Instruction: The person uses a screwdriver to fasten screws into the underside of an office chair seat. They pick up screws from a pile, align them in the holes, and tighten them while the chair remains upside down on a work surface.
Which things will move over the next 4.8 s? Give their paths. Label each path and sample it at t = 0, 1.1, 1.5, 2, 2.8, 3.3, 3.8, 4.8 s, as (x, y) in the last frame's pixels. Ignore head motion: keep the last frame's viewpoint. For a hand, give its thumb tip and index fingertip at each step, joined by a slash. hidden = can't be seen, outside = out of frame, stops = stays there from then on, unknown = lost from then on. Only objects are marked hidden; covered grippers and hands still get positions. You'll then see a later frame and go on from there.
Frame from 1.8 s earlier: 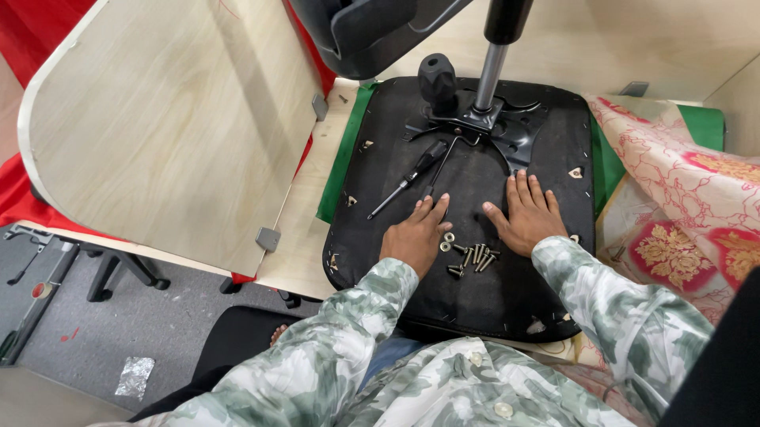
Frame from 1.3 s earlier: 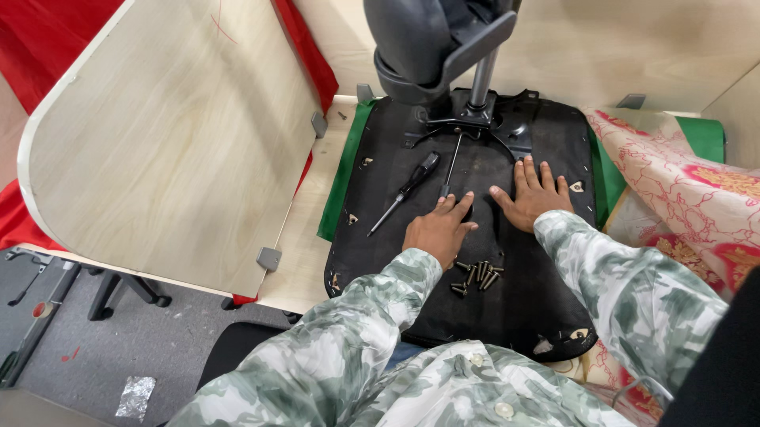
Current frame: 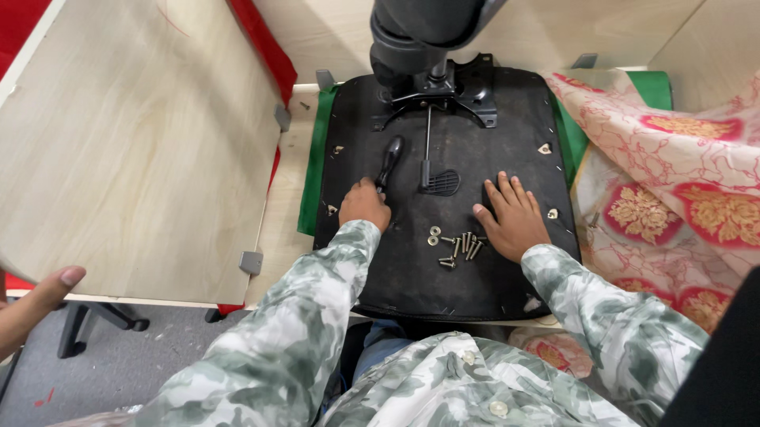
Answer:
black-handled screwdriver: (384, 178) (518, 236) (490, 216) (543, 225) stops
pile of screws and washers: (458, 246) (476, 248) (462, 238) (445, 226) (434, 215) (433, 214) (423, 224) (423, 224)
left hand: (381, 196)/(371, 190) (485, 258)/(476, 218) (461, 228)/(461, 205) (450, 235)/(445, 212) (433, 226)/(432, 221) (440, 231)/(434, 229) (462, 237)/(465, 221) (496, 221)/(496, 205)
right hand: (478, 209)/(490, 182) (502, 223)/(503, 226) (473, 204)/(470, 207) (536, 202)/(532, 207) (523, 203)/(524, 210) (522, 204)/(522, 210) (525, 202)/(523, 208) (528, 204)/(523, 210)

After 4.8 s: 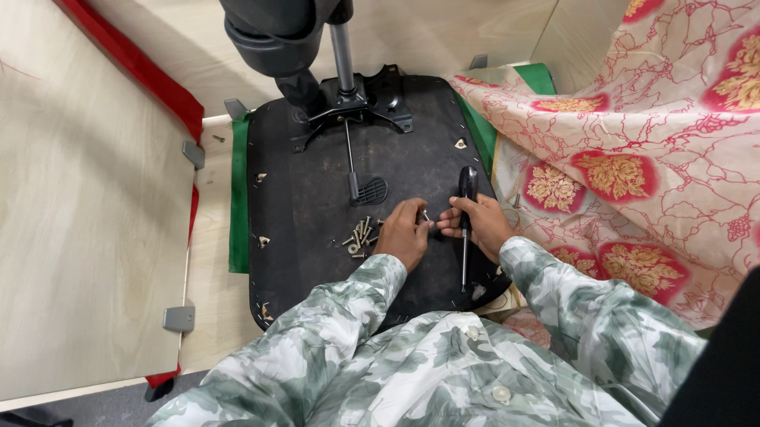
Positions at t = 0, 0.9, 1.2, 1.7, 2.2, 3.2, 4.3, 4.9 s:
black-handled screwdriver: (467, 216) (401, 141) (397, 157) (394, 162) (395, 160) hidden (392, 177) (402, 134)
metal screw: (426, 217) (431, 201) stops
left hand: (428, 219)/(425, 204) (325, 148)/(315, 143) (321, 165)/(310, 155) (344, 169)/(318, 157) (331, 168)/(317, 150) (333, 172)/(316, 170) (329, 162)/(289, 146) (314, 152)/(302, 160)
right hand: (456, 198)/(453, 205) (395, 162)/(400, 147) (391, 175)/(395, 154) (390, 179)/(398, 153) (394, 178)/(402, 162) (391, 178)/(398, 163) (391, 190)/(397, 175) (398, 153)/(403, 129)

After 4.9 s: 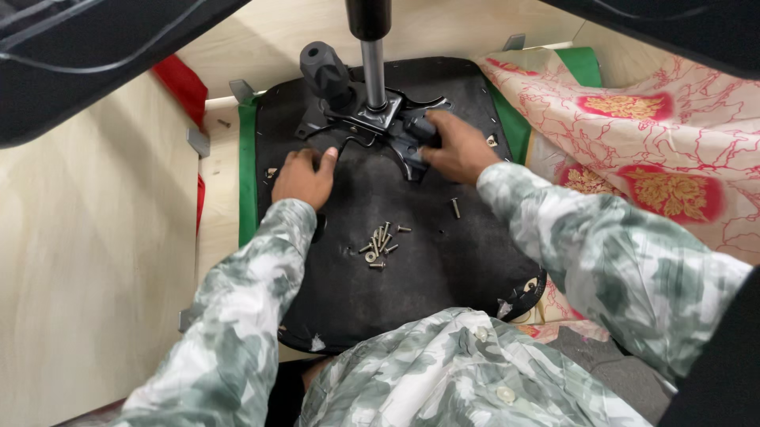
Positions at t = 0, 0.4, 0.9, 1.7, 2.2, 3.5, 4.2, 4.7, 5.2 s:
black-handled screwdriver: (427, 133) (442, 131) (445, 144) (384, 154) (374, 163) (396, 160) (468, 202) (474, 218) (497, 215)
chair base with gas lift and mounting plate: (376, 109) (380, 107) (407, 94) (330, 111) (271, 97) (246, 100) stops
left hand: (329, 150)/(315, 156) (342, 163)/(341, 181) (382, 153)/(383, 174) (322, 183)/(330, 204) (271, 160)/(281, 180) (236, 165)/(247, 184) (298, 163)/(268, 146) (451, 248)/(438, 214) (445, 248)/(444, 222)
right hand: (422, 155)/(428, 126) (442, 148)/(440, 116) (439, 161)/(447, 138) (394, 173)/(372, 139) (385, 175)/(366, 153) (404, 175)/(384, 148) (474, 213)/(458, 186) (460, 225)/(461, 209) (479, 222)/(488, 208)

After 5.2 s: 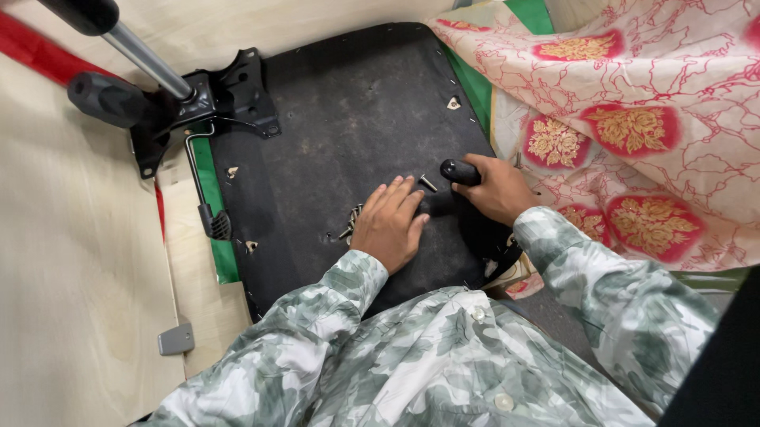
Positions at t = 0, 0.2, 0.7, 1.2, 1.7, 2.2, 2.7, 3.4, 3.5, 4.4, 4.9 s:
black-handled screwdriver: (470, 177) (466, 171) (463, 168) (461, 164) (471, 111) (454, 143) (446, 148) (443, 153) (444, 153) (444, 157) (446, 158)
metal screw: (429, 183) (429, 183) (423, 193) (425, 198) (428, 203) (422, 203) stops
left hand: (424, 218)/(419, 192) (437, 232)/(418, 186) (423, 194)/(413, 194) (429, 191)/(416, 191) (436, 197)/(424, 200) (427, 211)/(424, 195) stops
right hand: (454, 187)/(460, 172) (453, 185)/(459, 171) (451, 184)/(462, 167) (452, 185)/(460, 166) (460, 91)/(459, 89) (447, 135)/(451, 121) (437, 148)/(440, 132) (433, 153)/(432, 135) (434, 155)/(434, 135) (454, 119)/(443, 121) (471, 116)/(440, 122)

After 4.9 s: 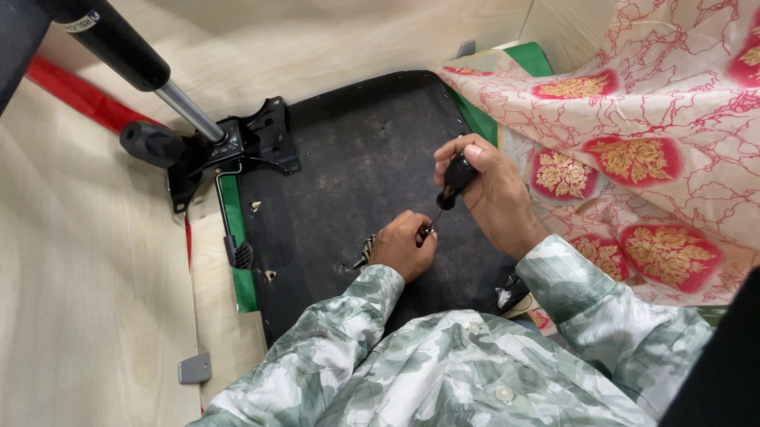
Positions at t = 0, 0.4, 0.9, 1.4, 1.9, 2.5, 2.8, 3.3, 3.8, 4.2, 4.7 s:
black-handled screwdriver: (451, 187) (449, 197) (446, 196) (446, 196) (435, 205) (437, 194) (432, 202) (442, 197) (431, 201) (437, 197) (442, 190)
right hand: (472, 149)/(445, 155) (446, 168)/(442, 163) (450, 168)/(444, 172) (440, 156)/(436, 179) (429, 185)/(426, 186) (441, 165)/(426, 172) (420, 188)/(418, 168) (415, 178)/(425, 181) (424, 175)/(423, 177) (424, 172)/(414, 175) (452, 153)/(425, 169)

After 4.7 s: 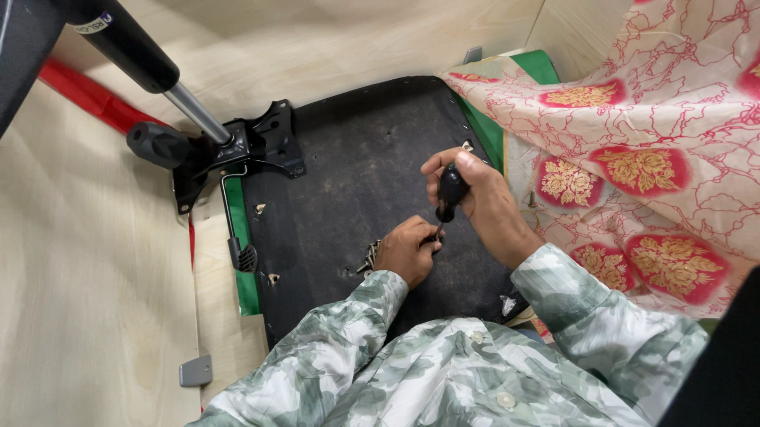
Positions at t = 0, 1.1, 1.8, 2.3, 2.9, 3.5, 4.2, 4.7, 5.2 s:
black-handled screwdriver: (449, 197) (447, 209) (439, 212) (445, 209) (435, 209) (440, 211) (432, 210) (439, 207) (433, 202)
right hand: (460, 161)/(432, 176) (428, 188)/(425, 197) (431, 192)/(438, 186) (436, 180)/(422, 195) (436, 183)/(423, 191) (416, 207)/(407, 209) (423, 193)/(421, 194) (416, 200)/(408, 195) (436, 173)/(417, 190)

